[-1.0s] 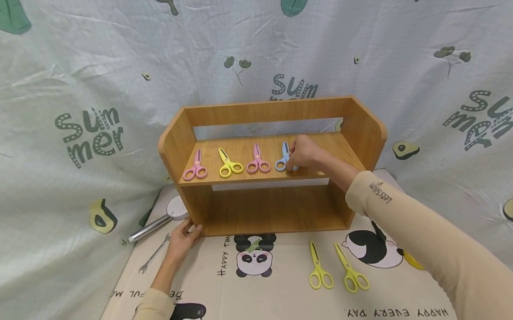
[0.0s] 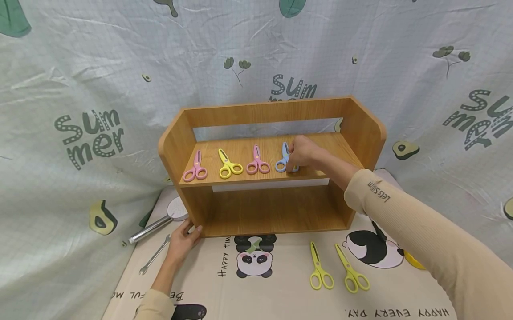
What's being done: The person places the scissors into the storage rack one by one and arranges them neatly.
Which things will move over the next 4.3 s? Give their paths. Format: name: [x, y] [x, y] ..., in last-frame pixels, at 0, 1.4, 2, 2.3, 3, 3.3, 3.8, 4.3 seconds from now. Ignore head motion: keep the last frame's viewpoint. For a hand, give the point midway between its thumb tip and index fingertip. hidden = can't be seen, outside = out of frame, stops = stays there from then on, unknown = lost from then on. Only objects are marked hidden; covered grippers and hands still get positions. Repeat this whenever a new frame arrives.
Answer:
right hand: [289, 164] [321, 215] [322, 262] [321, 273] [319, 277] [319, 277] [321, 277] [326, 273]

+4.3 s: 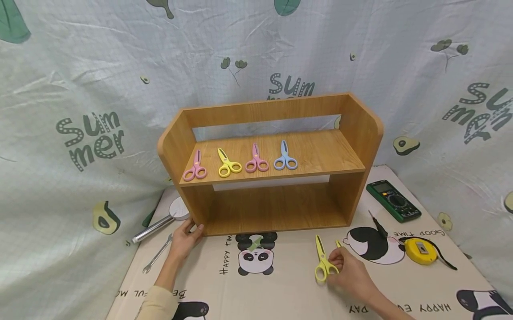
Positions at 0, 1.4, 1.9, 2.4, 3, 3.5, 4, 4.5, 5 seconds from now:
yellow scissors: [324, 261] [328, 191] [316, 151] [311, 154] stops
right hand: [327, 270] [331, 200] [317, 158] [311, 158] [314, 161] [313, 162] [312, 148] [331, 170] [356, 229]

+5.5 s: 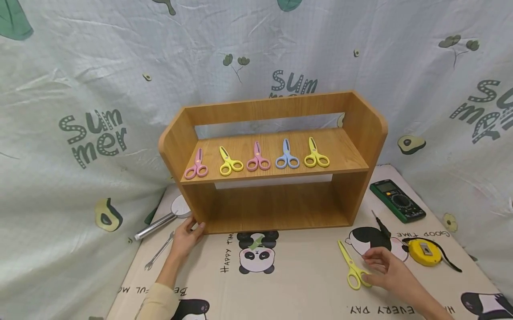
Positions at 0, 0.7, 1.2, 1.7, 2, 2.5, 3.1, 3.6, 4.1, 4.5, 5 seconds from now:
yellow scissors: [353, 268] [353, 268] [353, 267] [354, 268] [355, 267] [357, 264] [366, 240] [363, 189] [344, 151] [337, 148] [337, 152]
right hand: [358, 264] [356, 272] [356, 274] [357, 276] [359, 277] [362, 271] [371, 247] [373, 198] [351, 158] [341, 151] [337, 152]

